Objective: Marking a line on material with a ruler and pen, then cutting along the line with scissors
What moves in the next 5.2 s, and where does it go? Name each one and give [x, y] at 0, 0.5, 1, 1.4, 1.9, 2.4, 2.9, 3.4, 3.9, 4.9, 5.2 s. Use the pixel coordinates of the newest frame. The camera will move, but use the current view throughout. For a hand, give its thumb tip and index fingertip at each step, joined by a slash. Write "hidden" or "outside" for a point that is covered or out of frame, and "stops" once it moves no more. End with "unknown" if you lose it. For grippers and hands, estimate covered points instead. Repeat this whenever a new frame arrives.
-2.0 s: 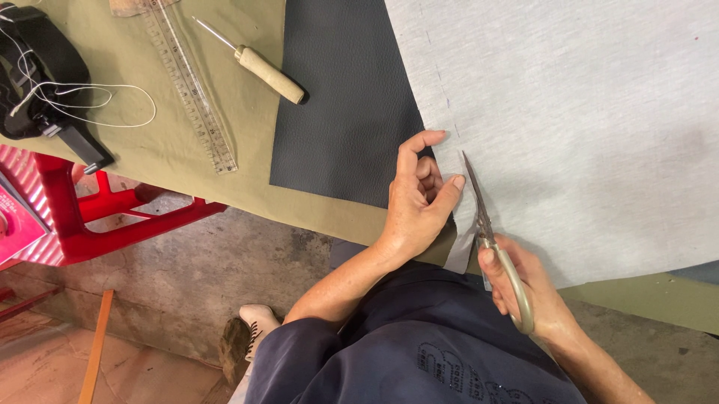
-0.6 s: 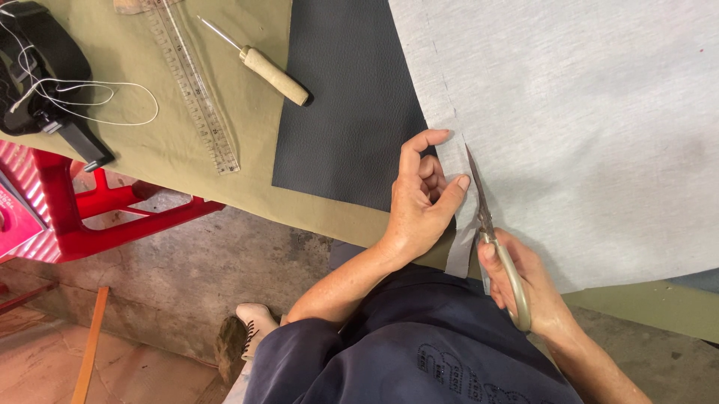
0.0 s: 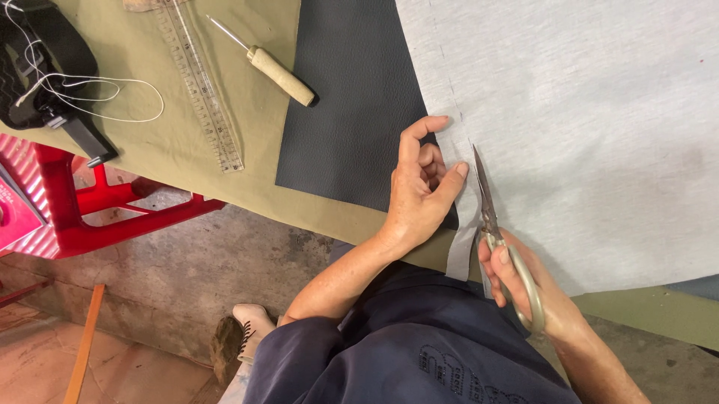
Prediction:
metal scissors: [491, 228] [488, 217] [485, 217] [491, 219] [488, 211] [487, 210] [485, 208] [487, 205] stops
light gray fabric sheet: [584, 139] [582, 140] [581, 139] [585, 133] [587, 124] [590, 123] [586, 121] [582, 121] stops
left hand: [462, 166]/[444, 125] [459, 171]/[439, 125] [458, 172]/[437, 126] [451, 153]/[428, 107] [456, 161]/[433, 114] [454, 162]/[432, 116] [452, 158]/[431, 111] [454, 153]/[432, 106] [453, 155]/[433, 108] [453, 155]/[432, 109] [450, 146]/[428, 99]
right hand: [497, 246]/[479, 266] [489, 230]/[479, 256] [484, 233]/[478, 258] [496, 236]/[474, 254] [491, 227]/[479, 246] [486, 226]/[480, 252] [490, 226]/[478, 250] [492, 221]/[478, 241] [488, 220]/[477, 247] [487, 218]/[477, 245] [491, 217]/[471, 239]

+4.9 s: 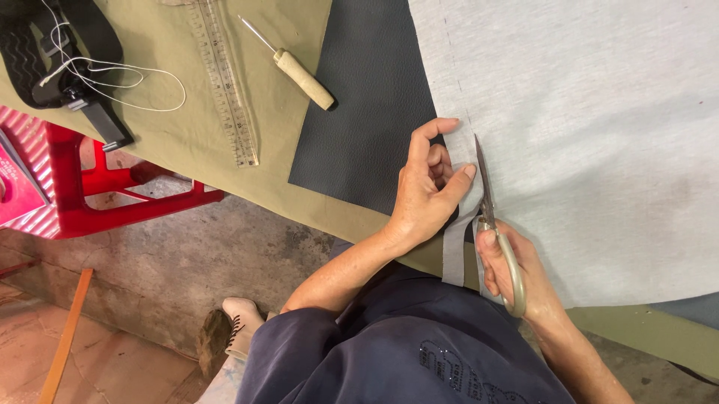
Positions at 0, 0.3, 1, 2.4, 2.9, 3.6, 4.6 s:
metal scissors: [488, 214] [490, 215] [488, 207] [488, 201] [486, 198] stops
left hand: [464, 169]/[448, 125] [462, 161]/[445, 116] [463, 166]/[445, 121] [459, 150]/[441, 106] [458, 151]/[441, 106] [457, 145]/[439, 100] [457, 150]/[439, 108]
right hand: [490, 230]/[478, 255] [495, 229]/[473, 249] [489, 223]/[480, 250] [492, 216]/[476, 237] [488, 212]/[474, 234] [492, 223]/[469, 234] [481, 218]/[470, 234]

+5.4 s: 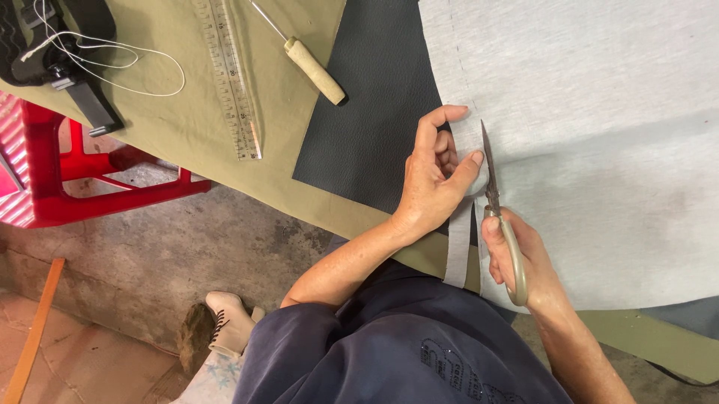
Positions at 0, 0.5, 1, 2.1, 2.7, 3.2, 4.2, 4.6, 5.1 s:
metal scissors: [493, 200] [497, 209] [493, 195] [493, 196] [491, 185] [489, 183] [488, 180] [489, 173] [487, 172]
light gray fabric sheet: [590, 149] [592, 147] [585, 144] [586, 138] [582, 136] [586, 134] [589, 129] stops
left hand: [471, 157]/[456, 112] [467, 144]/[451, 98] [467, 147]/[451, 102] [461, 136]/[446, 91] [462, 138]/[446, 93] [462, 129]/[444, 82] stops
right hand: [493, 215]/[485, 242] [505, 234]/[477, 239] [494, 209]/[482, 232] [500, 209]/[476, 231] [492, 198]/[483, 232] [493, 200]/[478, 226] [490, 195]/[478, 223] [491, 187]/[476, 212] [487, 185]/[480, 213]

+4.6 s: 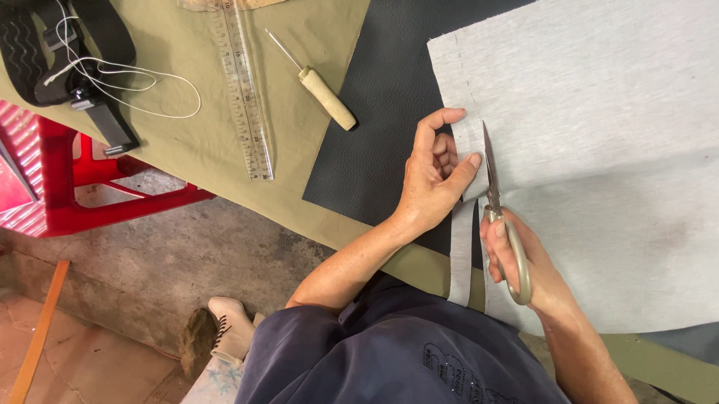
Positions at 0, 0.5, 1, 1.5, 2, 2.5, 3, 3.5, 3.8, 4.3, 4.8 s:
metal scissors: [494, 201] [493, 199] [493, 197] [492, 189] [489, 189] [489, 182] [489, 181] [494, 184] [493, 179] stops
light gray fabric sheet: [593, 166] [591, 166] [588, 161] [587, 158] [584, 157] [584, 155] [584, 155] [589, 156] [587, 156] stops
left hand: [468, 159]/[453, 115] [468, 159]/[453, 115] [458, 131]/[437, 86] [458, 133]/[439, 91] [457, 134]/[440, 92] [457, 135]/[441, 93] [458, 134]/[441, 95] [457, 121]/[436, 75] [457, 123]/[438, 80] stops
right hand: [497, 216]/[481, 237] [492, 212]/[485, 238] [494, 212]/[483, 236] [496, 200]/[481, 225] [491, 201]/[481, 230] [494, 195]/[479, 219] [490, 193]/[482, 223] [501, 193]/[480, 221] [494, 191]/[478, 215] [483, 186]/[480, 217] [484, 188]/[479, 220]

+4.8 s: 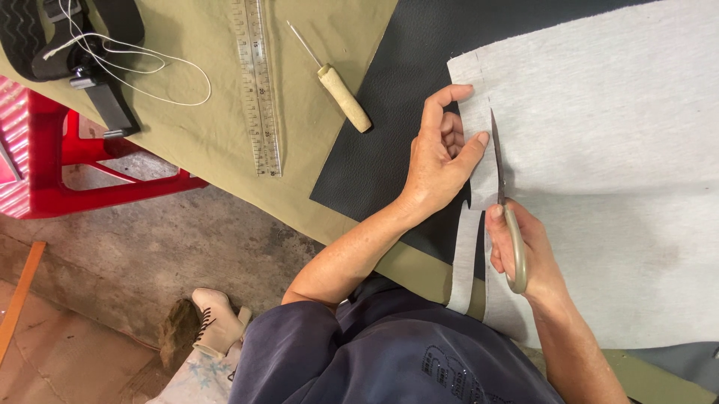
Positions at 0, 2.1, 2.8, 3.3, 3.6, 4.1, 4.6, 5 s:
metal scissors: [501, 192] hidden hidden hidden hidden [645, 323] [528, 240] [525, 229]
light gray fabric sheet: [600, 180] [626, 208] [635, 241] [628, 270] [631, 287] [641, 265] [645, 242] [642, 236]
left hand: [475, 138]/[461, 93] [498, 343]/[556, 334] [516, 334]/[550, 356] [509, 352]/[547, 372] [516, 357]/[536, 345] [493, 149]/[479, 97] [491, 146]/[510, 103] [493, 151]/[499, 104]

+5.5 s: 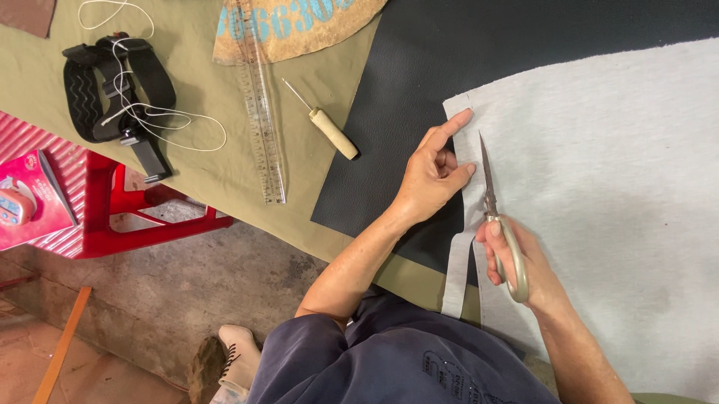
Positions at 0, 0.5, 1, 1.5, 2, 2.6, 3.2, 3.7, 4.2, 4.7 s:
metal scissors: [492, 208] [491, 203] [491, 202] [492, 199] [492, 198] [492, 193] [492, 188] stops
left hand: [467, 168]/[463, 115] [469, 168]/[464, 114] [467, 168]/[463, 113] [470, 169]/[464, 112] [469, 170]/[464, 112] [470, 172]/[464, 112] [467, 153]/[458, 97] [472, 144]/[468, 89] stops
right hand: [492, 219]/[477, 238] [493, 213]/[481, 235] [493, 213]/[481, 236] [498, 211]/[481, 233] [494, 207]/[481, 237] [491, 202]/[482, 229] [493, 200]/[482, 228] [500, 200]/[481, 221] stops

